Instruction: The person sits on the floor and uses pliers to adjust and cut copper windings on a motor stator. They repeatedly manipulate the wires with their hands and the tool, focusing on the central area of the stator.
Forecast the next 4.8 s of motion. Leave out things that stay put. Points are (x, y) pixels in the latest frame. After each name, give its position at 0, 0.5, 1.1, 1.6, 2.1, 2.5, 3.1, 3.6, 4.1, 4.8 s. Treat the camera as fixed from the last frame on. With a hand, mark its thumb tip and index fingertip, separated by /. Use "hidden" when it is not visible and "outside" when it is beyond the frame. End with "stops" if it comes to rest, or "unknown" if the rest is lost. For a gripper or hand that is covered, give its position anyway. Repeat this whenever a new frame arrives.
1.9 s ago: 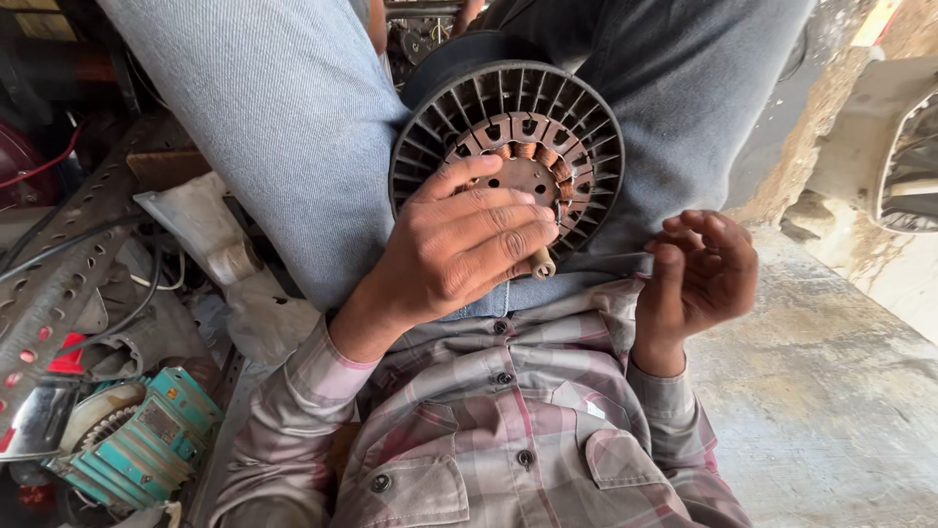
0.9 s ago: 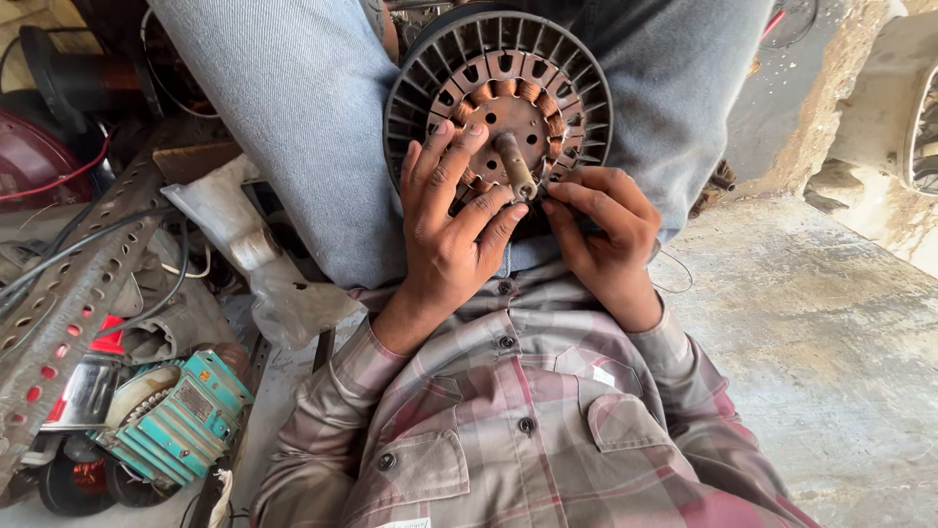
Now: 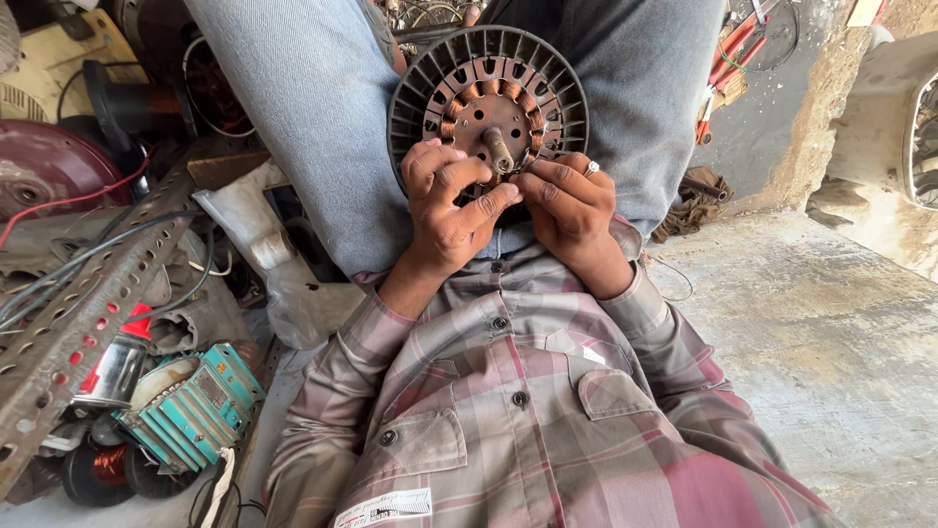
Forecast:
left hand: (517, 201)/(516, 192) (515, 193)/(515, 194) (495, 192)/(517, 181) (497, 182)/(518, 173) (518, 182)/(500, 173) (515, 182)/(501, 174) (512, 182)/(501, 177) (517, 174)/(505, 167) (525, 164)/(515, 156) (529, 158)/(517, 147)
right hand: (518, 186)/(517, 176) (518, 179)/(516, 172) (516, 179)/(516, 173) (518, 172)/(512, 166) (521, 174)/(528, 163) (515, 178)/(517, 164) (514, 171)/(516, 164) (520, 161)/(515, 152) (519, 156)/(515, 141) (521, 152)/(514, 135)

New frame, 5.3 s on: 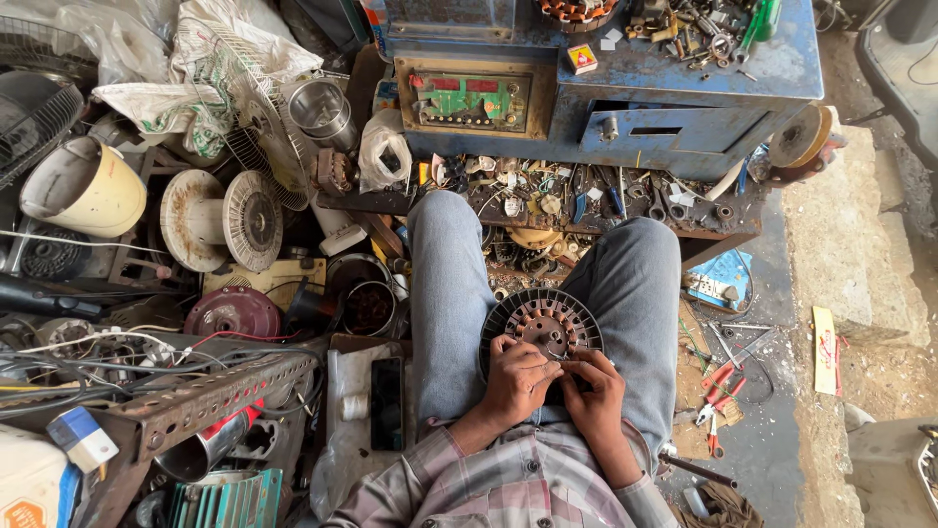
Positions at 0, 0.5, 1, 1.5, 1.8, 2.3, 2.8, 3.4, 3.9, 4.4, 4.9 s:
right hand: (560, 367)/(560, 355) (561, 366)/(558, 351) (560, 363)/(557, 349) (560, 365)/(559, 354) (558, 366)/(559, 355) (554, 362)/(557, 353) (556, 370)/(554, 347) (572, 379)/(574, 372) (580, 382)/(581, 379) (587, 390)/(585, 379) (589, 384)/(585, 375)

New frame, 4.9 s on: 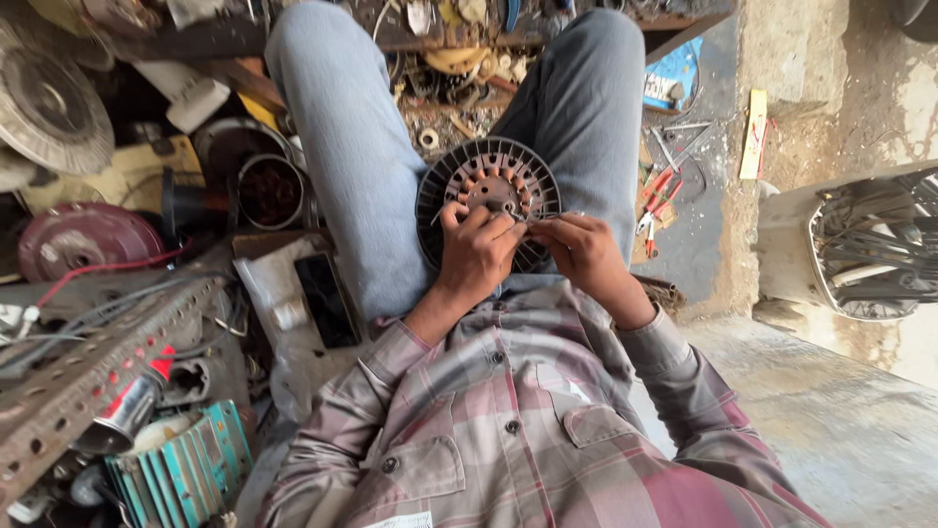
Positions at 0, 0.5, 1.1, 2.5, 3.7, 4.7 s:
right hand: (540, 236)/(535, 227) (543, 230)/(535, 220) (537, 219)/(532, 214) (527, 225)/(527, 216) (527, 222)/(523, 210) (519, 218)/(516, 207)

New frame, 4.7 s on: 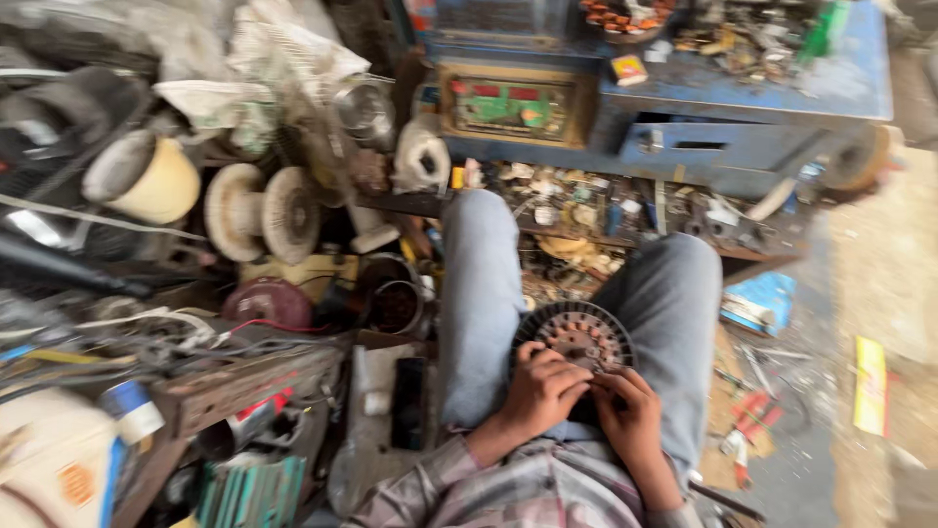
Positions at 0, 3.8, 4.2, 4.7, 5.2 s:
left hand: (590, 383)/(592, 372) (586, 407)/(585, 398) (576, 404)/(576, 396) (578, 409)/(576, 396) (571, 404)/(569, 396)
right hand: (597, 384)/(596, 373) (676, 316)/(676, 317) (598, 410)/(600, 406) (592, 404)/(601, 408) (588, 402)/(598, 406)

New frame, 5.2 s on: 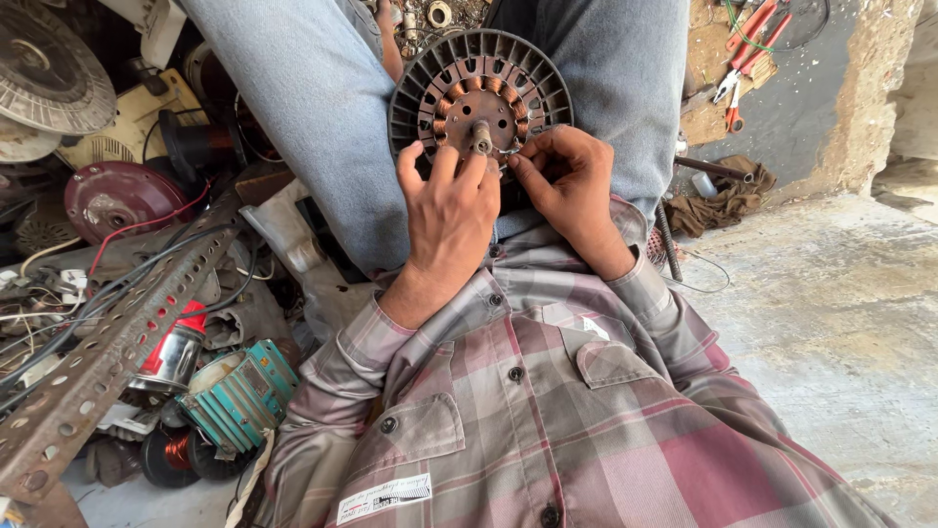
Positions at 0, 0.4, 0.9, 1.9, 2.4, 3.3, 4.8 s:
left hand: (492, 175)/(487, 163) (487, 173)/(487, 162) (491, 175)/(485, 165) (492, 171)/(490, 164) (497, 171)/(495, 163) (496, 171)/(492, 165) (514, 169)/(517, 151)

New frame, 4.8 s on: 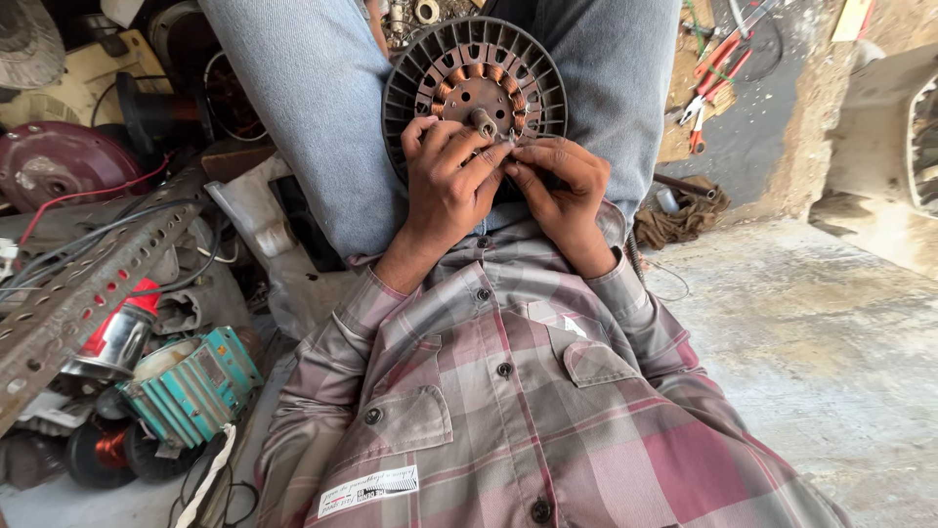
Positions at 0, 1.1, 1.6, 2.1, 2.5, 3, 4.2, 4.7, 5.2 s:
left hand: (503, 161)/(507, 143) (513, 153)/(516, 147) (514, 151)/(518, 144) (515, 148)/(519, 143) (516, 147)/(517, 147) (516, 153)/(511, 143) (524, 149)/(511, 154) (522, 150)/(509, 157) (522, 165)/(514, 151)
right hand: (511, 162)/(518, 148) (520, 160)/(528, 154) (527, 155)/(533, 150) (527, 152)/(538, 147) (522, 153)/(535, 148) (534, 151)/(542, 147) (539, 152)/(545, 148) (552, 150)/(555, 137) (537, 156)/(537, 142)

